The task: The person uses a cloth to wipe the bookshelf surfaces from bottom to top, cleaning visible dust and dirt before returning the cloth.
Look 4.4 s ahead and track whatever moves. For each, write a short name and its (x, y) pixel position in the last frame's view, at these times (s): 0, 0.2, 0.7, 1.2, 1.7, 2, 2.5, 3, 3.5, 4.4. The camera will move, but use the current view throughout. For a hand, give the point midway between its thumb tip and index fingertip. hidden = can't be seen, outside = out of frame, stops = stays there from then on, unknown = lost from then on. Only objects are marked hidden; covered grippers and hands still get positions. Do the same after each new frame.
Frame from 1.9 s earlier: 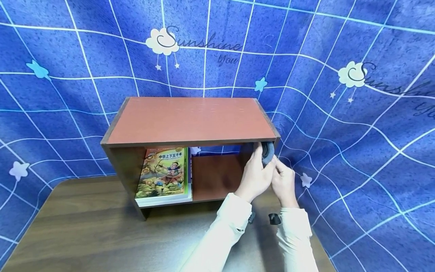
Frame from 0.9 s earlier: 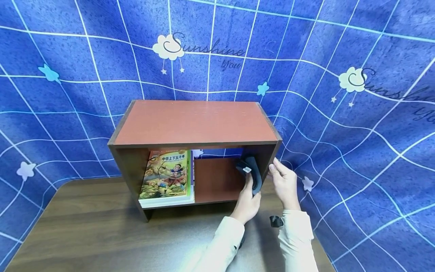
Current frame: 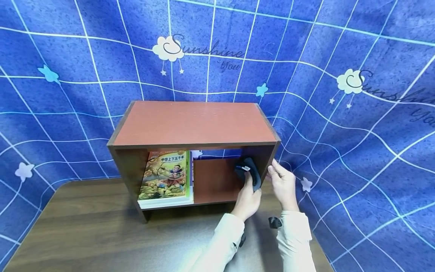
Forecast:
gray and blue cloth: (250, 171) (254, 160) (270, 150) (269, 155) (253, 165) (247, 177) (249, 173) (266, 154) (271, 151) (251, 166)
left hand: (250, 177) (254, 165) (268, 153) (265, 150) (253, 173) (247, 184) (249, 180) (261, 152) (267, 148) (250, 173)
right hand: (265, 162) (265, 162) (266, 168) (265, 169) (266, 163) (266, 164) (266, 163) (265, 166) (266, 175) (266, 164)

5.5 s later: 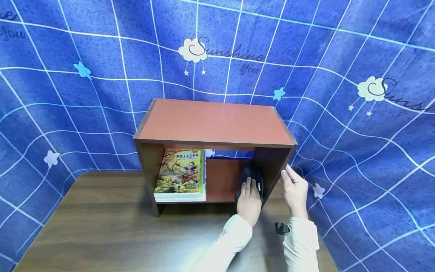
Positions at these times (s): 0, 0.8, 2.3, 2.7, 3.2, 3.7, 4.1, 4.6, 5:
gray and blue cloth: (251, 178) (245, 181) (278, 120) (277, 117) (278, 116) (273, 111) (270, 106) (268, 108) (259, 109)
left hand: (253, 190) (243, 197) (293, 137) (293, 128) (291, 125) (284, 119) (283, 115) (279, 118) (270, 118)
right hand: (280, 167) (277, 164) (274, 165) (276, 157) stops

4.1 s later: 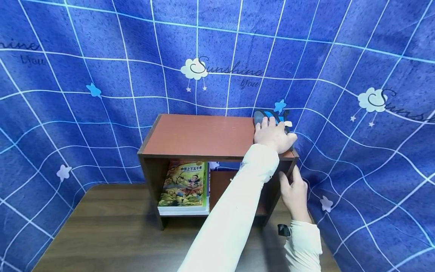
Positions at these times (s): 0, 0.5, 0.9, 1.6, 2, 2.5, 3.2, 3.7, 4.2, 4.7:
gray and blue cloth: (271, 119) (268, 121) (259, 122) (233, 123) (212, 125) (191, 126) (170, 128) (171, 123) stops
left hand: (284, 127) (280, 130) (270, 131) (242, 130) (220, 132) (198, 133) (175, 130) (173, 124) stops

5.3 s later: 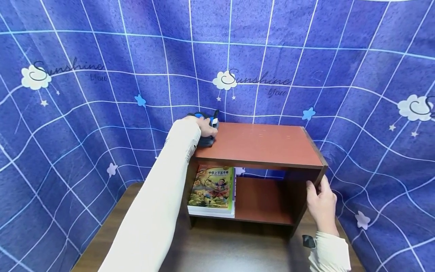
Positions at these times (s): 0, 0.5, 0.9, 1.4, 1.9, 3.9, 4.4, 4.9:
gray and blue cloth: (205, 127) (223, 131) (252, 134) (280, 137) (307, 140) hidden (306, 147) (298, 147)
left hand: (208, 125) (223, 128) (251, 134) (279, 134) (306, 141) unknown

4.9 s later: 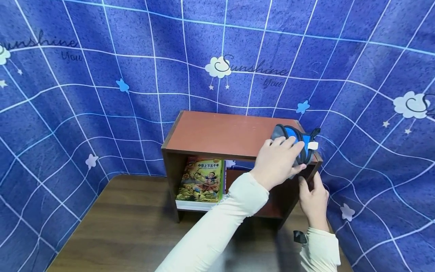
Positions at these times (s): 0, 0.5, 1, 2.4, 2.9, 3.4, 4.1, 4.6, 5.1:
gray and blue cloth: (294, 144) (264, 142) (224, 141) (161, 153) (160, 164) (163, 181) (168, 207) (170, 219) (167, 238)
left hand: (299, 155) (266, 154) (223, 150) (156, 160) (160, 172) (162, 188) (165, 213) (166, 223) (171, 231)

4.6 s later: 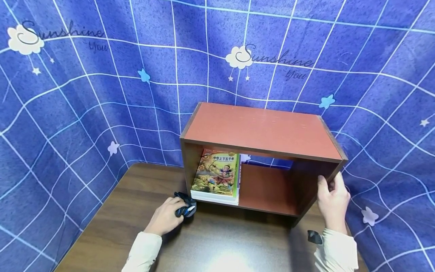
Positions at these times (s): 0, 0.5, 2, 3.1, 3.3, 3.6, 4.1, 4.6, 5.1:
gray and blue cloth: (185, 207) (181, 225) (180, 229) (193, 218) (196, 218) (205, 219) (226, 219) (256, 223) (275, 222)
left hand: (181, 211) (185, 219) (169, 221) (185, 207) (190, 207) (200, 209) (221, 212) (251, 215) (270, 214)
right hand: (320, 176) (320, 174) (320, 175) (320, 175) (319, 175) (320, 175) (319, 175) (318, 174) (316, 168)

